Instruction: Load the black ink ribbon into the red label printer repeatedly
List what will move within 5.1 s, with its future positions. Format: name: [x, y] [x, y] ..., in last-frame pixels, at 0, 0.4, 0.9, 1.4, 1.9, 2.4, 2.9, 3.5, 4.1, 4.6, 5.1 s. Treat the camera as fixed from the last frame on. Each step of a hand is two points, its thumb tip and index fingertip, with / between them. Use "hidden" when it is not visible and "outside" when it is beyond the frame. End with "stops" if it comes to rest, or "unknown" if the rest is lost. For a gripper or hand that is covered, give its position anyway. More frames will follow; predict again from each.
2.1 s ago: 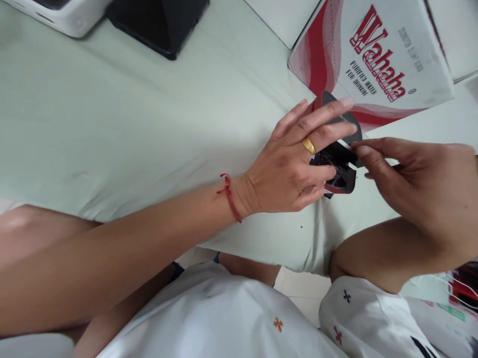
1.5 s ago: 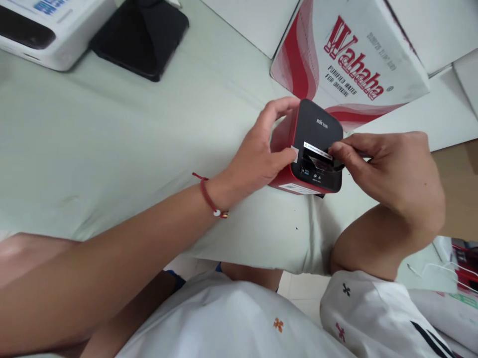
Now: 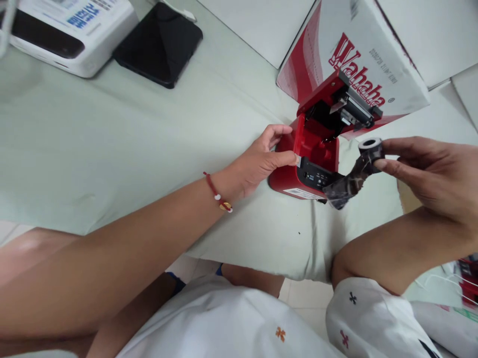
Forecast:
black ink ribbon roll: hidden hidden hidden [434, 177] [315, 160] [316, 170] [316, 170] [316, 170] [317, 167] [316, 155] [412, 143]
left hand: [300, 160]/[296, 133] [299, 160]/[295, 134] [299, 160]/[295, 134] [299, 160]/[295, 134] [298, 160]/[295, 134] [299, 160]/[295, 134] [300, 157]/[299, 130] [308, 158]/[312, 145] [299, 160]/[294, 111] [300, 161]/[298, 132] [301, 159]/[297, 133]

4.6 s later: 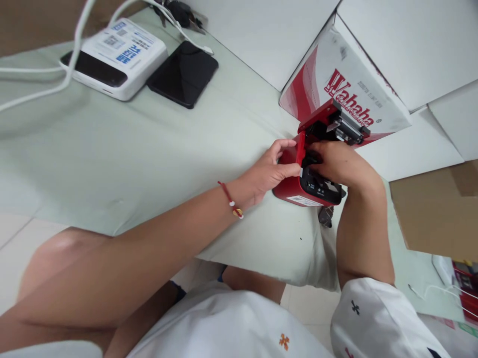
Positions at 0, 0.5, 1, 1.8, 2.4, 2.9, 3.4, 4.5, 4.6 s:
black ink ribbon roll: [326, 216] [326, 216] [326, 216] [332, 207] [359, 176] [313, 168] [317, 189] stops
black ink ribbon roll: [314, 167] [391, 159] [340, 174] [338, 168] [338, 168] [338, 168] [338, 168] hidden hidden
left hand: [301, 172]/[298, 147] [301, 171]/[297, 148] [301, 171]/[297, 149] [300, 171]/[297, 148] [300, 171]/[297, 149] [300, 171]/[296, 148] [301, 170]/[297, 149] [309, 200]/[322, 201] [309, 201]/[322, 203]
right hand: [311, 166]/[303, 156] [380, 169]/[377, 155] [349, 177]/[343, 172] [332, 195]/[332, 181] [365, 192]/[349, 167] [312, 166]/[303, 156] [362, 135]/[370, 106] [335, 173]/[326, 180] [334, 174]/[325, 183]

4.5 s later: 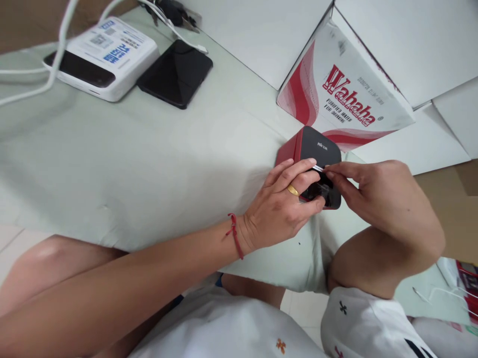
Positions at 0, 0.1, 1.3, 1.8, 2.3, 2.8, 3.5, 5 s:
black ink ribbon roll: [317, 191] [317, 191] [313, 186] [311, 176] [310, 173] [314, 168] [309, 168] [377, 200]
left hand: [309, 203]/[322, 204] [308, 204]/[322, 206] [298, 173]/[295, 126] [295, 175]/[297, 142] [296, 175]/[296, 147] [296, 174]/[295, 149] stops
right hand: [335, 174]/[326, 182] [334, 176]/[326, 185] [328, 195]/[309, 190] [321, 161]/[308, 157] [315, 166]/[306, 160] [314, 166]/[308, 154] [322, 161]/[313, 153] [382, 198]/[370, 198]

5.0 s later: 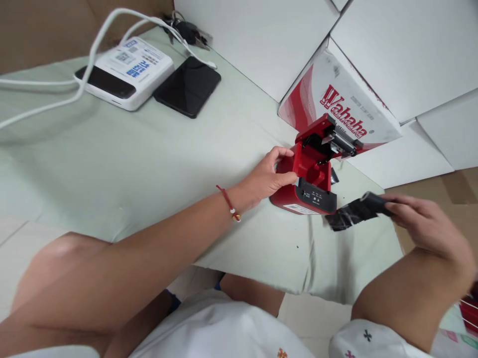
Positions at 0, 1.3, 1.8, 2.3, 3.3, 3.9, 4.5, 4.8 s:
black ink ribbon roll: [370, 206] [329, 220] stops
black ink ribbon roll: [334, 177] [406, 209] [312, 171] [313, 188] [313, 188] [314, 190] [309, 181] [312, 179]
left hand: [296, 179]/[294, 159] [296, 179]/[294, 159] [295, 180]/[294, 158] [296, 180]/[294, 158] [298, 170]/[311, 176] [298, 181]/[294, 142] [297, 183]/[297, 157] [297, 182]/[297, 159]
right hand: [373, 204]/[363, 204] [387, 205]/[379, 194] [319, 170]/[314, 159] [346, 151]/[340, 143] [332, 184]/[321, 185] [331, 187]/[313, 182] [318, 172]/[308, 165] [311, 177]/[304, 170]

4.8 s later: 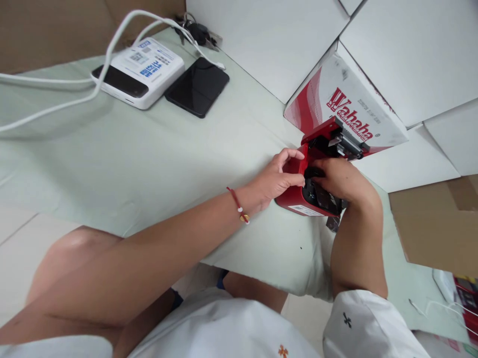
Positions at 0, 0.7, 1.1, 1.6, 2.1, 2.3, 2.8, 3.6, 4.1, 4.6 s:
black ink ribbon roll: [332, 224] [332, 224] [343, 204] [416, 258] [318, 176] [316, 174] [318, 173] [318, 174] [319, 173] [314, 184]
black ink ribbon roll: [317, 181] [340, 187] hidden hidden hidden hidden hidden hidden hidden hidden
right hand: [317, 179]/[309, 172] [331, 187]/[329, 183] [343, 199]/[343, 192] [394, 252]/[386, 232] [324, 174]/[321, 162] [314, 173]/[308, 163] [319, 172]/[315, 160] [316, 175]/[314, 164] [319, 171]/[315, 161] [363, 156]/[359, 147]

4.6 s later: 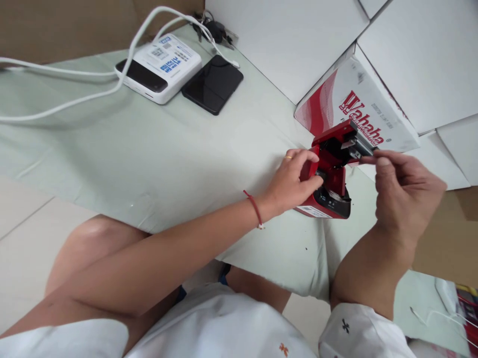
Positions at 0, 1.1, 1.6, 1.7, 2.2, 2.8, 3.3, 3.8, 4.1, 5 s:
black ink ribbon roll: [326, 186] [340, 206] [332, 199] [334, 202] [329, 191] [329, 181] [338, 232] [331, 236] stops
left hand: [318, 181]/[322, 166] [324, 199]/[341, 194] [315, 182]/[318, 156] [316, 182]/[318, 151] [315, 184]/[324, 151] [311, 183]/[318, 167] stops
right hand: [376, 161]/[372, 151] [342, 188]/[334, 189] [345, 203]/[330, 192] [345, 212]/[328, 200] [344, 204]/[328, 197] [326, 179]/[321, 170] [348, 224]/[343, 221] [337, 186]/[338, 179] [333, 185]/[334, 180] [331, 178]/[325, 163]

